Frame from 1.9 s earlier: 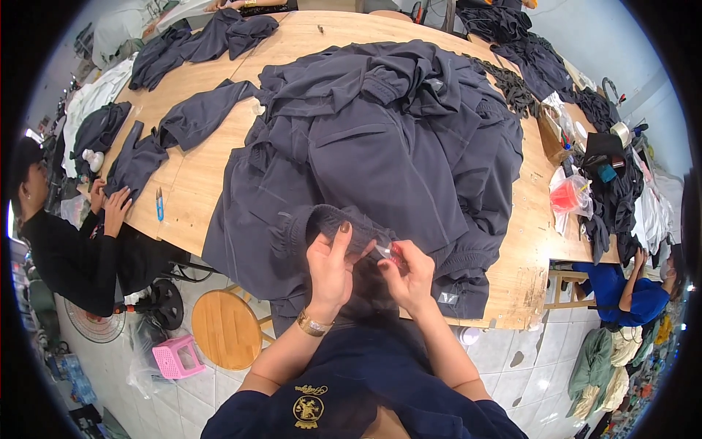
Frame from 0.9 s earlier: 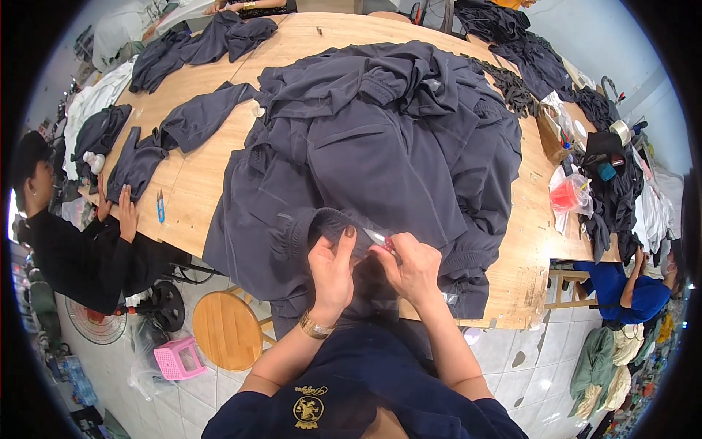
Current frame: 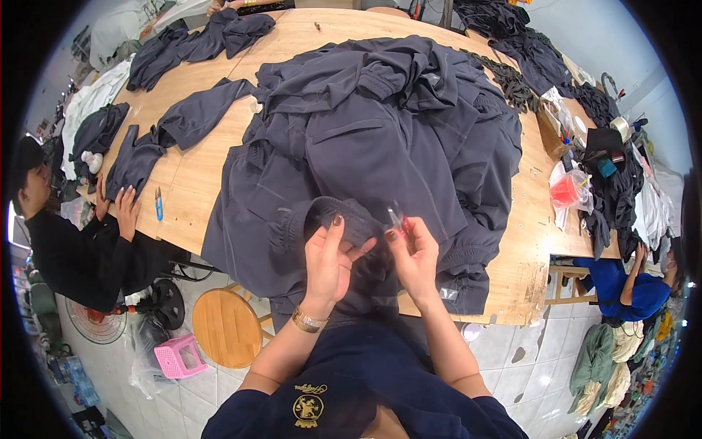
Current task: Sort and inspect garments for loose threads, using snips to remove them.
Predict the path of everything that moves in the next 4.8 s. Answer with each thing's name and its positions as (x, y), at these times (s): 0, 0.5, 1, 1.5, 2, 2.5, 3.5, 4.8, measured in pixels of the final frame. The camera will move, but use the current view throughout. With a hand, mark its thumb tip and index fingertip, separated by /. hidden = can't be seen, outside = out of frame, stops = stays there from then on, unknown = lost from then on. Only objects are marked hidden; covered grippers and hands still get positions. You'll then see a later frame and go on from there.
red-handled thread snips: (399, 222) (367, 286) (408, 262) (381, 248) (380, 247) (379, 248) (384, 255) (384, 246)
left hand: (336, 219)/(354, 219) (340, 229)/(351, 220) (335, 226)/(350, 218) (339, 229)/(351, 219) (343, 233)/(356, 226) (340, 233)/(355, 224) (351, 238)/(359, 232) (347, 240)/(359, 225)
right hand: (388, 230)/(394, 229) (362, 270)/(358, 257) (382, 248)/(389, 241) (370, 256)/(389, 250) (371, 257)/(388, 251) (370, 256)/(389, 252) (372, 246)/(375, 236) (373, 255)/(392, 255)

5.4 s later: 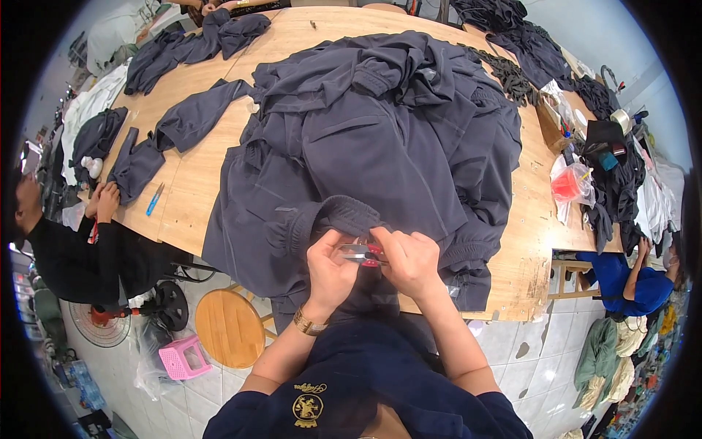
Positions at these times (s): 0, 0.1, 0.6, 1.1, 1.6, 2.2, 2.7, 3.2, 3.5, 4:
red-handled thread snips: (363, 254) (363, 253) (371, 251) (400, 217) (378, 239) (387, 247) (385, 241) (405, 219) (386, 223) (396, 216)
left hand: (360, 249)/(362, 234) (359, 249)/(363, 236) (360, 242)/(362, 235) (360, 236)/(364, 229) (360, 237)/(363, 231) (355, 232)/(359, 227) (361, 235)/(363, 229) (357, 225)/(362, 217) (360, 239)/(362, 228) (364, 232)/(362, 215)
right hand: (384, 248)/(377, 232) (380, 247)/(375, 231) (381, 245)/(379, 226) (384, 226)/(379, 223) (377, 238)/(378, 222) (378, 254)/(392, 254) (378, 249)/(395, 250) (390, 229)/(401, 235) (377, 230)/(381, 233) (388, 223)/(390, 216)

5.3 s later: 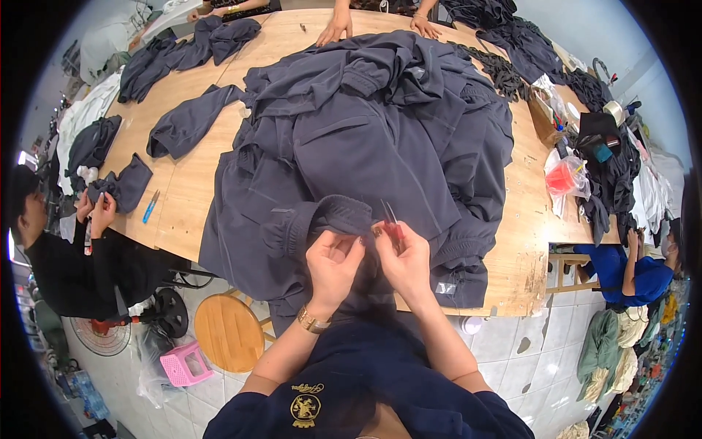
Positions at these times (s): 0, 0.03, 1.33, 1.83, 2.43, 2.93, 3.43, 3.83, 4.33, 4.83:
red-handled thread snips: (393, 225) (391, 225) (396, 243) (407, 216) (379, 237) (377, 234) (379, 237) (382, 233) (387, 219) (384, 236)
left hand: (361, 239)/(359, 228) (362, 240)/(360, 229) (359, 237)/(358, 225) (356, 235)/(356, 225) (341, 228)/(346, 221) (346, 230)/(351, 222) (344, 229)/(347, 224) (347, 230)/(349, 222) (359, 238)/(356, 229) (347, 232)/(348, 221)
right hand: (380, 231)/(379, 231) (378, 232)/(379, 231) (379, 238)/(383, 236) (383, 226)/(384, 232) (373, 243)/(385, 236) (373, 240)/(385, 234) (374, 246)/(385, 236) (376, 242)/(388, 235) (379, 226)/(386, 222) (376, 237)/(380, 223)

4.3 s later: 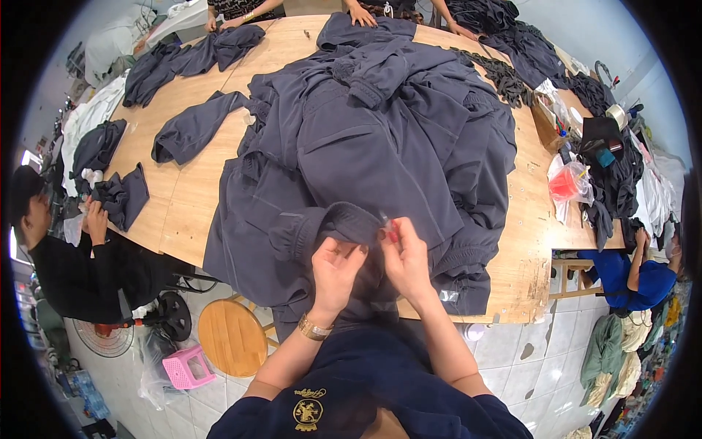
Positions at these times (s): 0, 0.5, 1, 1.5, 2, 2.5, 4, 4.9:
red-handled thread snips: (391, 228) (387, 245) (391, 234) (384, 242) (391, 237) (384, 242) (385, 238) (389, 235)
left hand: (362, 247)/(360, 238) (350, 241)/(351, 230) (346, 237)/(353, 229) (346, 235)/(352, 228) unknown
right hand: (382, 235)/(389, 231) (379, 246)/(383, 232) (378, 243)/(390, 232) (379, 249)/(394, 238) (380, 249)/(396, 237) (379, 249)/(394, 237) stops

